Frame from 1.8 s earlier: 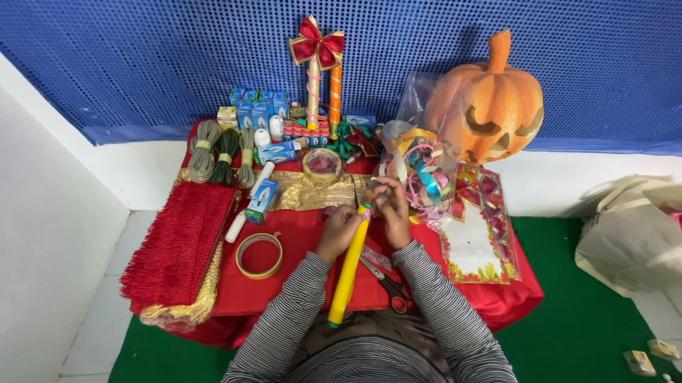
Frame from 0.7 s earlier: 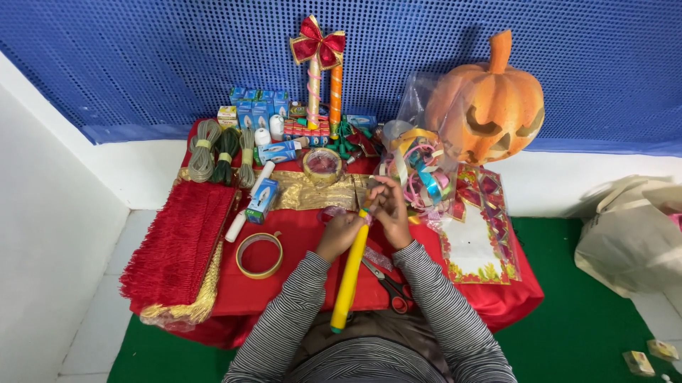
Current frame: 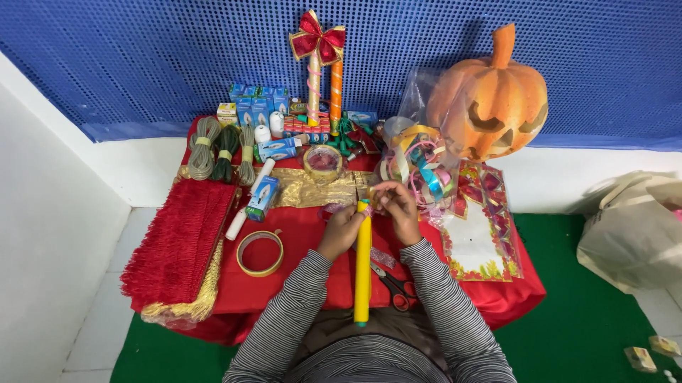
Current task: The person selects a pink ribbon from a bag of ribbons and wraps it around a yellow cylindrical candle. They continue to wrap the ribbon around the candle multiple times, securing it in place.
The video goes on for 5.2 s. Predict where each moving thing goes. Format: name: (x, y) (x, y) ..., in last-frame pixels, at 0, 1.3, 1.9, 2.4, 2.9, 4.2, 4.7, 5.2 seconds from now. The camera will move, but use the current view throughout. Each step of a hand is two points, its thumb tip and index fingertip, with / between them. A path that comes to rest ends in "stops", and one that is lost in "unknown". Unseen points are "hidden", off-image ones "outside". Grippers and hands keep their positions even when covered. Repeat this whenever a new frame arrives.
right hand: (383, 199)/(376, 187) (369, 203)/(370, 203) (367, 205)/(368, 203) (367, 204)/(367, 203) (367, 206)/(364, 201) (365, 206)/(360, 194) stops

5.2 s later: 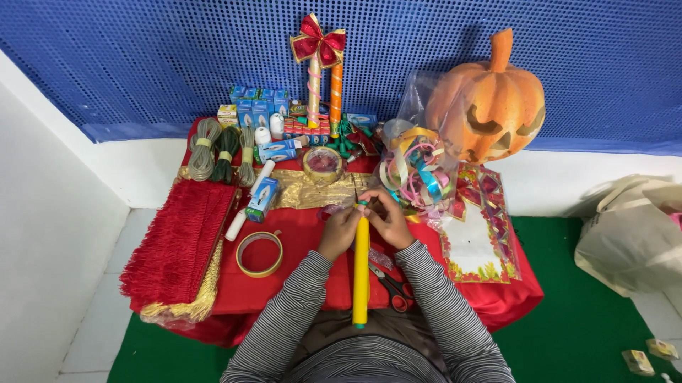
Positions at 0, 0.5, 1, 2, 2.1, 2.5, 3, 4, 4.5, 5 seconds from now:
yellow candle with green ends: (361, 264) (362, 264) (362, 264) (352, 235) (352, 235) (366, 207) (363, 203) (362, 203) (365, 200) (368, 197)
sheer pink ribbon: (361, 210) (363, 211) (363, 211) (333, 193) (333, 193) (341, 191) (340, 195) (346, 199) stops
left hand: (363, 209)/(364, 224) (360, 205)/(366, 220) (362, 204)/(364, 221) (321, 191)/(331, 189) (322, 190)/(331, 189) (342, 196)/(346, 198) (345, 196)/(341, 192) (349, 200)/(346, 198) stops
right hand: (362, 210)/(359, 197) (367, 209)/(362, 194) (372, 205)/(365, 190) (350, 238)/(339, 231) (348, 241)/(338, 229) (364, 214)/(357, 196) (357, 218)/(355, 200) (358, 207)/(355, 197) (364, 202)/(360, 187) (361, 201)/(365, 184)

